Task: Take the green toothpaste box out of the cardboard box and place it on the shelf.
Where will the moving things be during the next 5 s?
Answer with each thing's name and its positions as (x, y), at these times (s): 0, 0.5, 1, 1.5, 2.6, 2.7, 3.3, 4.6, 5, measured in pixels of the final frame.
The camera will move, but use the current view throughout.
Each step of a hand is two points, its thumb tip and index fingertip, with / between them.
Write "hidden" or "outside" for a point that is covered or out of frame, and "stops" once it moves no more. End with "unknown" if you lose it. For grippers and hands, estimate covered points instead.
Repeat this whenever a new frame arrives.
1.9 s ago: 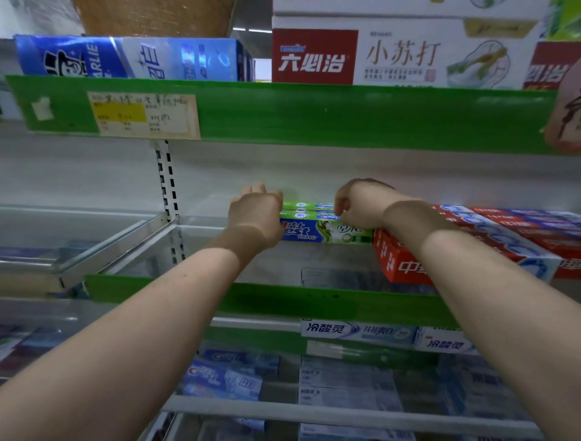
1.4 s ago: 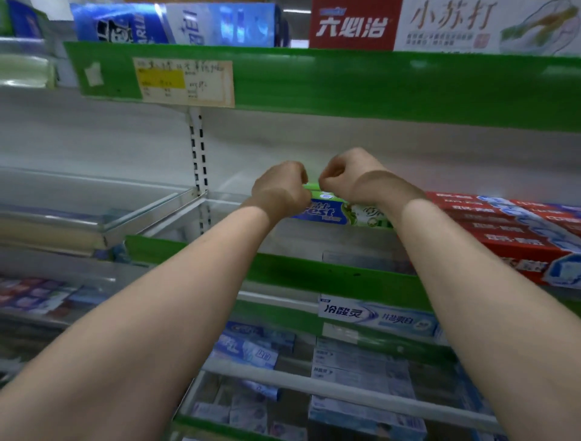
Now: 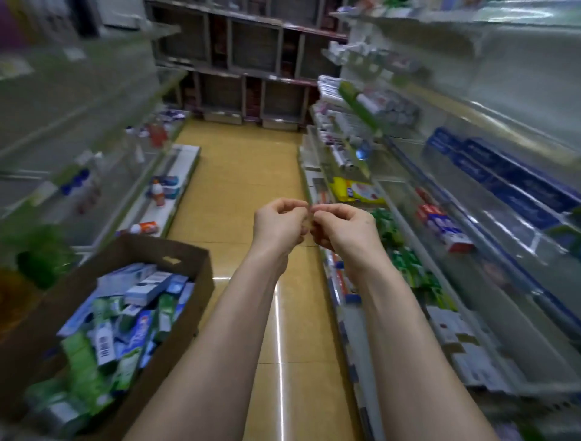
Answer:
green and blue Crest toothpaste box: (86, 371) (86, 371) (86, 371) (86, 371) (80, 376) (81, 377) (87, 380) (81, 253) (146, 213)
left hand: (303, 212)/(309, 207) (106, 236)/(109, 230) (35, 280)/(39, 272) (47, 330)/(48, 326) (73, 357)/(71, 368) (76, 361)/(70, 370) (79, 365)/(84, 370) (26, 253)/(15, 248) (102, 202)/(108, 200)
right hand: (315, 216)/(308, 213) (122, 234)/(113, 233) (68, 252)/(67, 253) (82, 303)/(81, 303) (59, 355)/(73, 349) (59, 356)/(75, 348) (67, 363)/(74, 366) (123, 248)/(128, 236) (182, 210)/(197, 196)

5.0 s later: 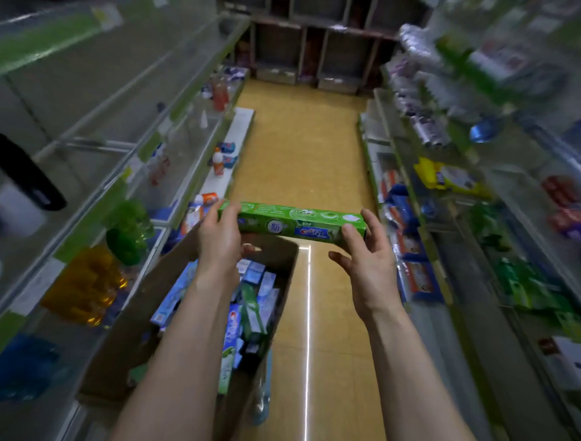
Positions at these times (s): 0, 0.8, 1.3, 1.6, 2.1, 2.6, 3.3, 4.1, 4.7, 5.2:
green and blue Crest toothpaste box: (292, 223) outside hidden hidden hidden hidden hidden hidden hidden hidden
left hand: (237, 202)/(237, 197) outside outside unknown
right hand: (344, 225)/(360, 206) outside unknown

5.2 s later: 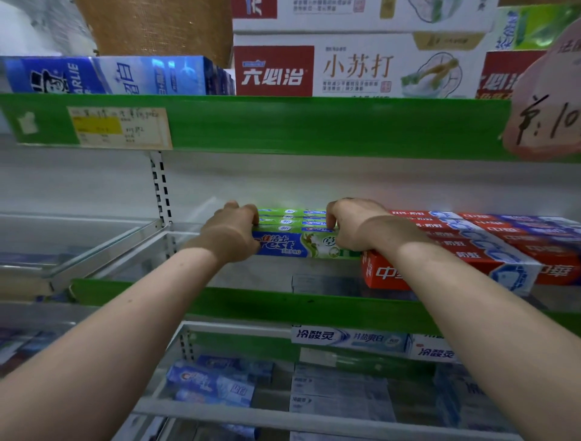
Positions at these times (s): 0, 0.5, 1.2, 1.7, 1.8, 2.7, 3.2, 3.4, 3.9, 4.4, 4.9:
green and blue Crest toothpaste box: (304, 244) (307, 244) (287, 244) (287, 244) (287, 244) hidden hidden hidden hidden hidden hidden
left hand: (261, 242)/(255, 220) (285, 232)/(282, 216) (270, 205)/(266, 194) (33, 319)/(27, 314) outside unknown
right hand: (343, 232)/(331, 227) (338, 230)/(324, 227) (276, 194)/(270, 196) (91, 305)/(79, 317) (10, 360)/outside unknown

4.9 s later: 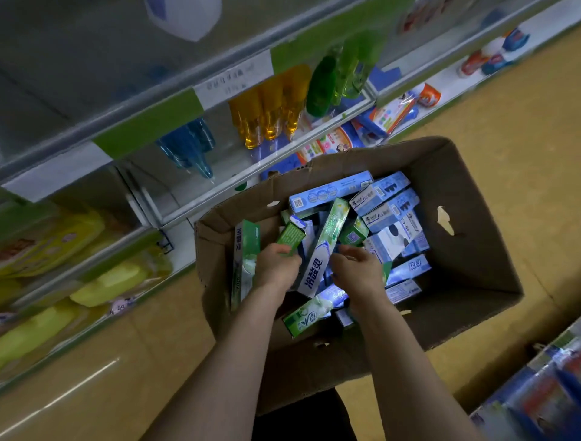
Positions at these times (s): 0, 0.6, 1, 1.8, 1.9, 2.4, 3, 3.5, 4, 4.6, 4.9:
green and blue Crest toothpaste box: (283, 247) (294, 239) (287, 237) (361, 144) (387, 110) hidden hidden hidden hidden hidden hidden
left hand: (296, 256)/(291, 248) (306, 240)/(292, 230) (298, 245)/(284, 233) (426, 160)/(378, 126) (474, 127)/(407, 65) unknown
right hand: (331, 255)/(335, 249) (311, 229)/(305, 214) (298, 215)/(292, 206) (417, 60)/(385, 53) outside unknown

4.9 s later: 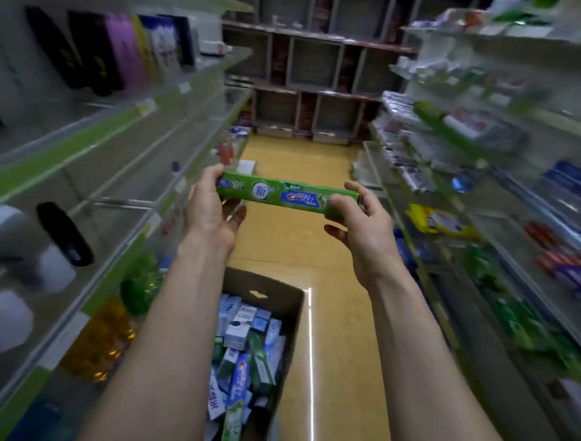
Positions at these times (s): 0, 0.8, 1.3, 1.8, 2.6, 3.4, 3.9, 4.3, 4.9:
green and blue Crest toothpaste box: (287, 194) outside hidden hidden hidden hidden hidden hidden hidden
left hand: (226, 166)/(228, 176) outside unknown
right hand: (330, 197)/(341, 181) outside unknown

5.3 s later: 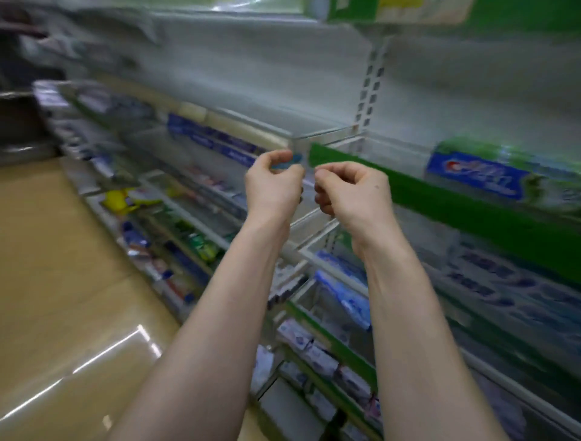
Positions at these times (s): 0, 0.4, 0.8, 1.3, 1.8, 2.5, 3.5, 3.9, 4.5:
left hand: (298, 169)/(294, 154) (82, 232)/(73, 217) outside outside outside outside outside outside outside
right hand: (315, 172)/(313, 174) (98, 229)/(82, 235) outside outside outside outside outside outside outside

